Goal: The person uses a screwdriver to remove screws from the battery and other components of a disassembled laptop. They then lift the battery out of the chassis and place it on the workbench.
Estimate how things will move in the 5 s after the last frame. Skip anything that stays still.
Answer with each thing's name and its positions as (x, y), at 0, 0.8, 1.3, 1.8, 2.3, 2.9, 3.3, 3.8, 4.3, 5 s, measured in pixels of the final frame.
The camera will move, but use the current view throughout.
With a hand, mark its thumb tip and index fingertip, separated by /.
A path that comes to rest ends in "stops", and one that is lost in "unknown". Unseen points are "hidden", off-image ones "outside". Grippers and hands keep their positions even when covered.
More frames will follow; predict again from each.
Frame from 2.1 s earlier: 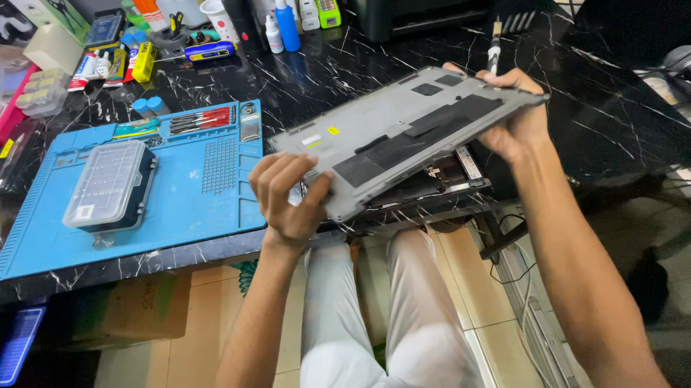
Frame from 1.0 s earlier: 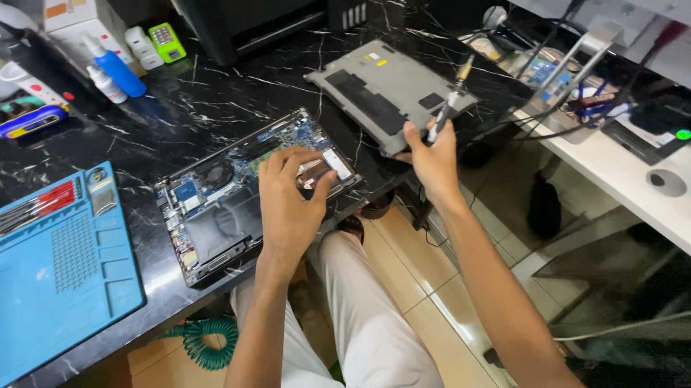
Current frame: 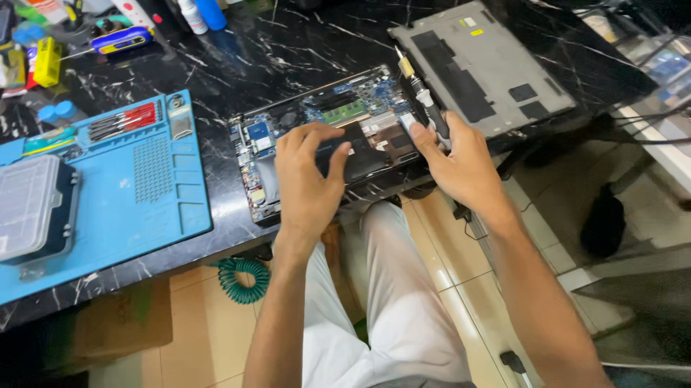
black and white screwdriver: (423, 95) (336, 79) (327, 84) (309, 97) (314, 83) (312, 87) (316, 81) (310, 81) (321, 82) (407, 67)
left hand: (346, 146)/(343, 135) (304, 129)/(300, 122) (315, 129)/(312, 124) (318, 124)/(310, 128) (315, 126)/(312, 137) (315, 123)/(317, 135) (306, 131)/(314, 129) (273, 120)/(273, 111) (278, 135)/(282, 130) (311, 124)/(316, 120)
right hand: (417, 125)/(431, 147) (338, 106)/(365, 112) (332, 109)/(351, 112) (325, 117)/(337, 118) (323, 123)/(340, 113) (321, 117)/(337, 122) (323, 128)/(344, 115) (317, 127)/(337, 111) (327, 118)/(352, 109) (394, 100)/(418, 104)

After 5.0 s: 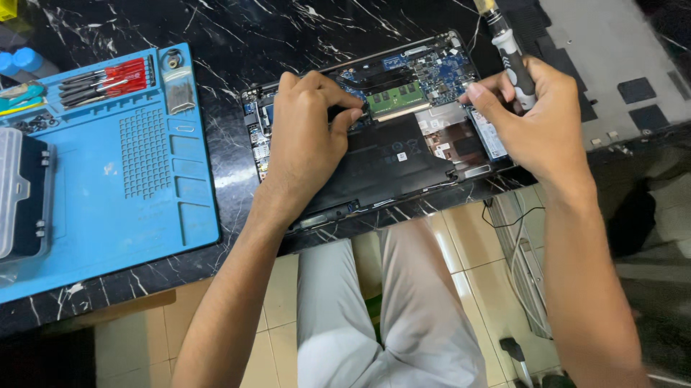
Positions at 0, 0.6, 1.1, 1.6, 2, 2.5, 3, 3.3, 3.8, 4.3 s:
black and white screwdriver: (505, 45) (540, 103) (435, 164) (546, 127) (530, 119) (541, 141) (541, 144) (534, 142) (527, 145) (494, 147)
left hand: (354, 110)/(361, 106) (265, 157)/(260, 190) (253, 165)/(236, 128) (255, 177)/(270, 146) (404, 178)/(405, 164) (435, 201)/(415, 155) (431, 195)/(412, 152) stops
right hand: (473, 88)/(512, 102) (562, 125)/(531, 141) (435, 172)/(453, 156) (564, 135)/(595, 129) (541, 122)/(592, 123) (559, 123)/(597, 100) (554, 121)/(599, 98) (544, 118)/(591, 95) (525, 126)/(569, 102) (458, 134)/(491, 110)

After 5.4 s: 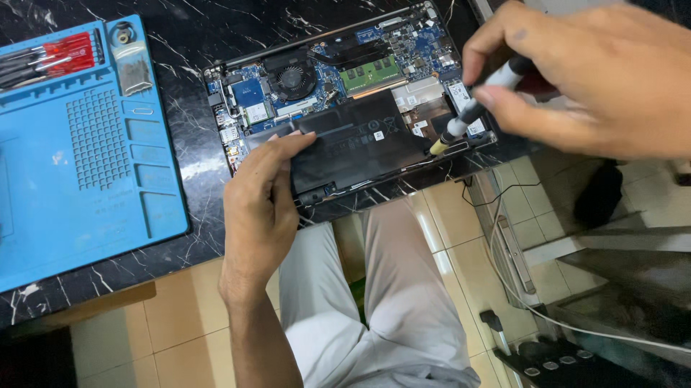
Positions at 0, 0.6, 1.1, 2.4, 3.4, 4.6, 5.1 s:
black and white screwdriver: (475, 108) (474, 115) (470, 117) (521, 66) (443, 127) (395, 160) (360, 163)
left hand: (277, 160)/(311, 139) (289, 158)/(316, 140) (286, 160)/(314, 141) (336, 162)/(325, 140) (343, 153)/(341, 154) (330, 196)/(312, 171) (329, 200)/(315, 170)
right hand: (490, 98)/(478, 67) (523, 115)/(488, 76) (491, 118)/(471, 75) (557, 45)/(583, 24) (469, 129)/(500, 104) (400, 158)/(418, 124) (351, 166)/(352, 127)

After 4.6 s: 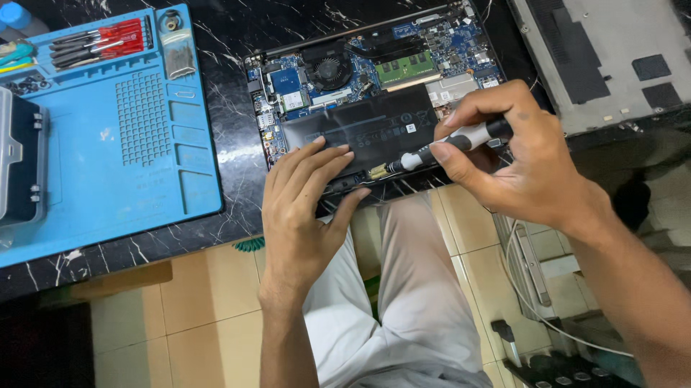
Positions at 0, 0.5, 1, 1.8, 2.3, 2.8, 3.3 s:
black and white screwdriver: (434, 151) (404, 150) (400, 148) (397, 145) (383, 152) (372, 143) (372, 140)
right hand: (440, 149)/(461, 116) (394, 152)/(400, 113) (390, 153)/(398, 124) (387, 150)/(397, 115) (348, 170)/(373, 145) (365, 156)/(359, 110) (375, 147)/(367, 114)

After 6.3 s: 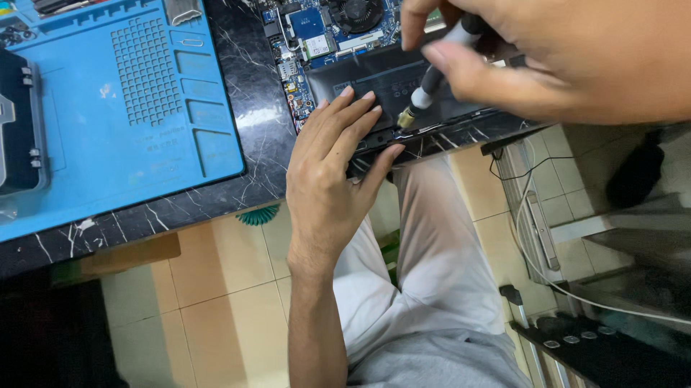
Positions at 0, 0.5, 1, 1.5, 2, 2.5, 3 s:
black and white screwdriver: hidden (431, 79) (476, 51) (519, 25) (474, 71) (445, 92) (454, 50)
tiny screw: hidden hidden hidden (387, 84) (355, 111) hidden hidden
left hand: (398, 141)/(379, 110) (396, 141)/(377, 110) (398, 142)/(379, 112) (394, 139)/(370, 108) (341, 116)/(343, 111) (340, 113)/(348, 112) (283, 119)/(288, 92)

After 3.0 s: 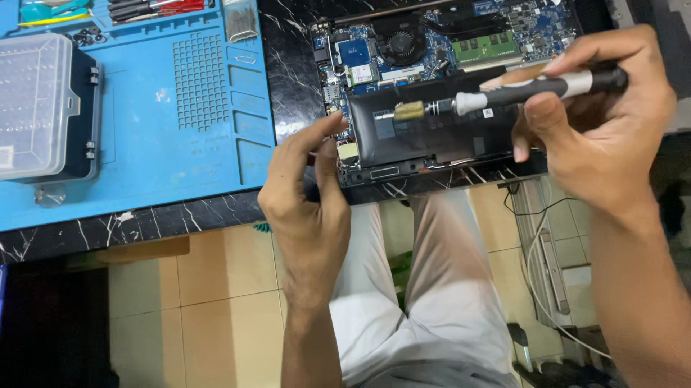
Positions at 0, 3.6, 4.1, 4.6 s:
black and white screwdriver: (497, 97) (374, 48) (375, 36) (382, 40)
left hand: (331, 143)/(339, 119) (374, 123)/(319, 72) (377, 127)/(325, 76) (377, 129)/(325, 77)
right hand: (534, 96)/(569, 66) (472, 3)/(461, 27) (403, 17)/(431, 26) (396, 22)/(462, 14)

